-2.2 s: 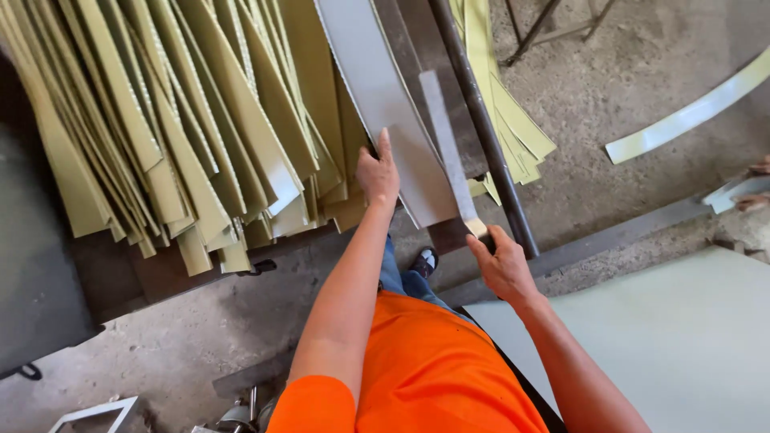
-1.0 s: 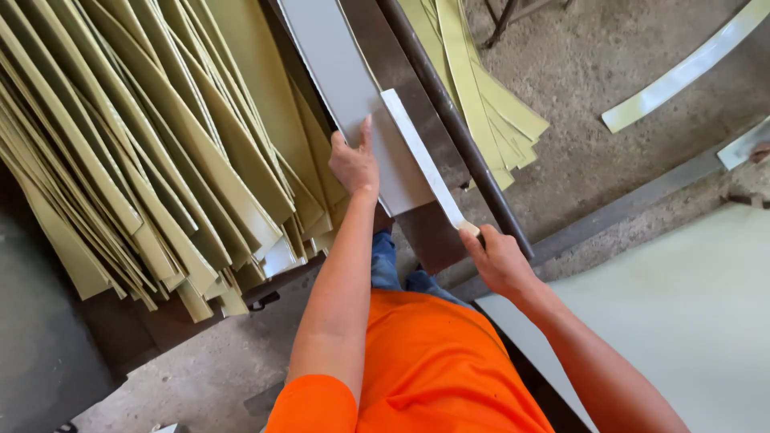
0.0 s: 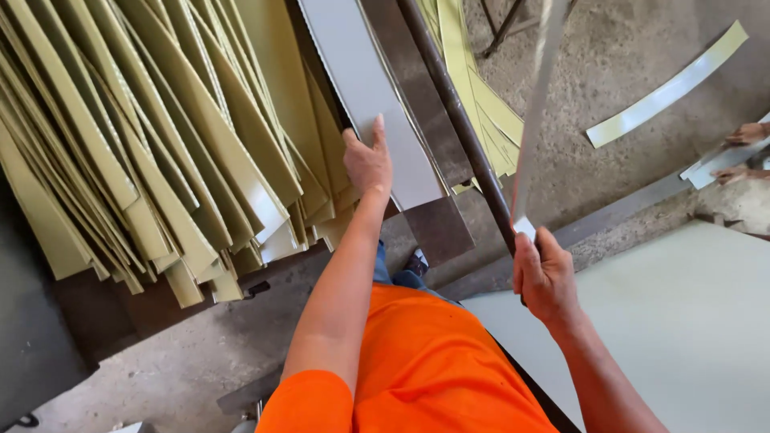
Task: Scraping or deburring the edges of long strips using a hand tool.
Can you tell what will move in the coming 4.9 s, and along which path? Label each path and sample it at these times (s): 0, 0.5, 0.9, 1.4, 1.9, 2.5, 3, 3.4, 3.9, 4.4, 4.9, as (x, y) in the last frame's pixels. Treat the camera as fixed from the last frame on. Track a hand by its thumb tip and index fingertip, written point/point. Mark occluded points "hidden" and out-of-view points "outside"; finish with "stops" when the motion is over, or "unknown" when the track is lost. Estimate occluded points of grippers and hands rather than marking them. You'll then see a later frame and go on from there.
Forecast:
flat metal bar tool with black handle: (533, 132) (465, 228) (448, 224) (465, 189) (497, 131) (465, 181) (471, 201) (460, 103) (464, 63) (444, 157) (461, 144)
long curved gray metal strip: (371, 96) (366, 100) (362, 96) (362, 100) (364, 108) (370, 104) (370, 98) (372, 98) (367, 92) (373, 93) (383, 112)
left hand: (380, 117)/(359, 133) (394, 122)/(339, 117) (386, 121)/(333, 116) (347, 129)/(353, 141) (375, 131)/(360, 144) (385, 135)/(367, 146) (385, 133)/(370, 146) (392, 135)/(380, 151) (395, 137)/(381, 152) (396, 137)/(383, 149) (413, 170)/(397, 183)
right hand: (520, 238)/(523, 260) (496, 268)/(505, 296) (493, 265)/(501, 287) (486, 271)/(502, 281) (493, 257)/(498, 268) (490, 258)/(509, 270) (494, 277)/(510, 284) (484, 209)/(496, 221) (466, 173)/(479, 188) (477, 208)/(495, 218) (486, 228)/(504, 242)

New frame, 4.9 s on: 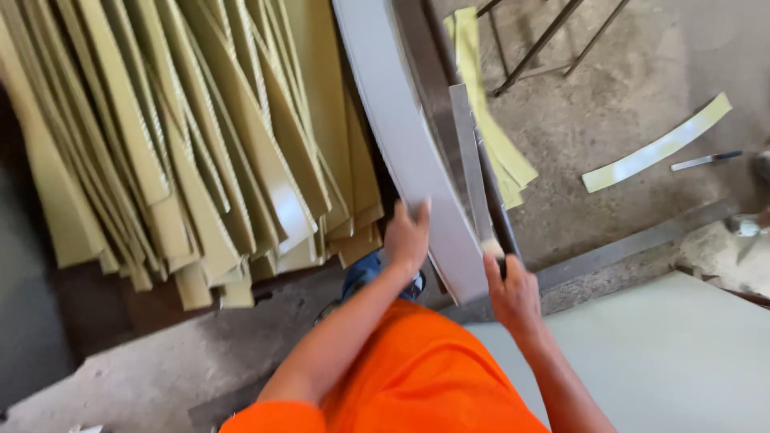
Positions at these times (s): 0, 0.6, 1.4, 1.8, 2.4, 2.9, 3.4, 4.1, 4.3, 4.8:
flat metal bar tool with black handle: (473, 180) (579, 123) (473, 170) (467, 186) (540, 126) (492, 168) (474, 195) (449, 119) (464, 127) (451, 147)
long curved gray metal strip: (403, 138) (416, 172) (416, 175) (416, 173) (428, 202) (428, 198) (429, 199) (426, 187) (425, 182) (426, 179)
left hand: (424, 197)/(404, 206) (421, 188)/(384, 124) (423, 191)/(388, 127) (422, 195)/(388, 132) (414, 176)/(386, 108) (417, 177)/(387, 106) (418, 180)/(389, 111) (408, 143)/(381, 51) stops
right hand: (486, 263)/(499, 278) (504, 235)/(514, 251) (481, 253)/(496, 268) (486, 255)/(502, 271) (505, 230)/(517, 254) (486, 256)/(503, 273) (485, 252)/(503, 269) (457, 187)/(474, 205) (464, 191)/(480, 208) (466, 207)/(483, 220)

